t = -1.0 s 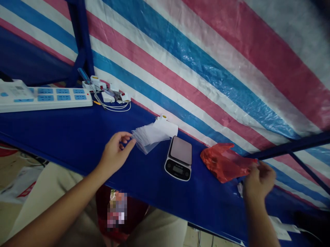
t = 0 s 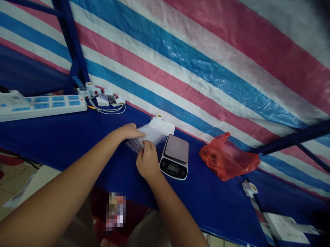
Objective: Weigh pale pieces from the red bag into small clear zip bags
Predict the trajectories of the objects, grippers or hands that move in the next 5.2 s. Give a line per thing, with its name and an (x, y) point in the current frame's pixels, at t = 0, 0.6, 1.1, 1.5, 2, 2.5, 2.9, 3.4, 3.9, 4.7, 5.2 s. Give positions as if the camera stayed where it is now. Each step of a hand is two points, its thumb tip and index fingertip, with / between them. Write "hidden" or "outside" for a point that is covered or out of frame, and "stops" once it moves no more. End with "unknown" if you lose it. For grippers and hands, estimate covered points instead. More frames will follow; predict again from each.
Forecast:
stack of clear zip bags: (145, 137) (146, 137) (135, 144) (130, 141) (129, 144) (130, 142) (130, 141) (130, 140) (130, 141) (130, 146) (131, 142)
left hand: (146, 136)/(137, 135) (142, 133)/(141, 128) (132, 125)/(129, 117) (119, 142)/(108, 113) (120, 143)/(116, 132) (116, 146)/(118, 131) (114, 146)/(116, 132) (118, 141)/(118, 133) (116, 144)/(116, 134) (116, 150)/(121, 134) (120, 145)/(117, 127)
right hand: (142, 151)/(141, 141) (144, 149)/(144, 139) (144, 142)/(162, 132) (141, 144)/(151, 134) (140, 148)/(152, 133) (140, 152)/(148, 136) (141, 150)/(148, 136) (143, 148)/(149, 137) (143, 149)/(148, 137) (145, 149)/(147, 139) (145, 148)/(146, 140)

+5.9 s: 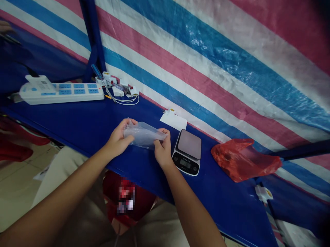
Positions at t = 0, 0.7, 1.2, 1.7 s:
left hand: (134, 137)/(136, 125) (131, 133)/(130, 125) (131, 135)/(130, 123) (138, 135)/(127, 120)
right hand: (155, 141)/(159, 132) (157, 136)/(157, 132) (157, 136)/(157, 132) (164, 132)/(169, 127)

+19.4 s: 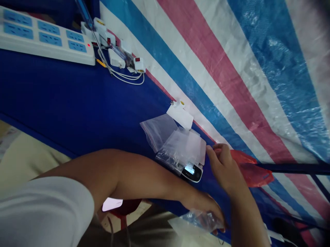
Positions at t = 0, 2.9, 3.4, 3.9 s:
single clear zip bag: (195, 225) (198, 209) stops
left hand: (230, 228)/(227, 228) (232, 210)/(226, 206) (230, 211)/(225, 209) (230, 211)/(225, 208)

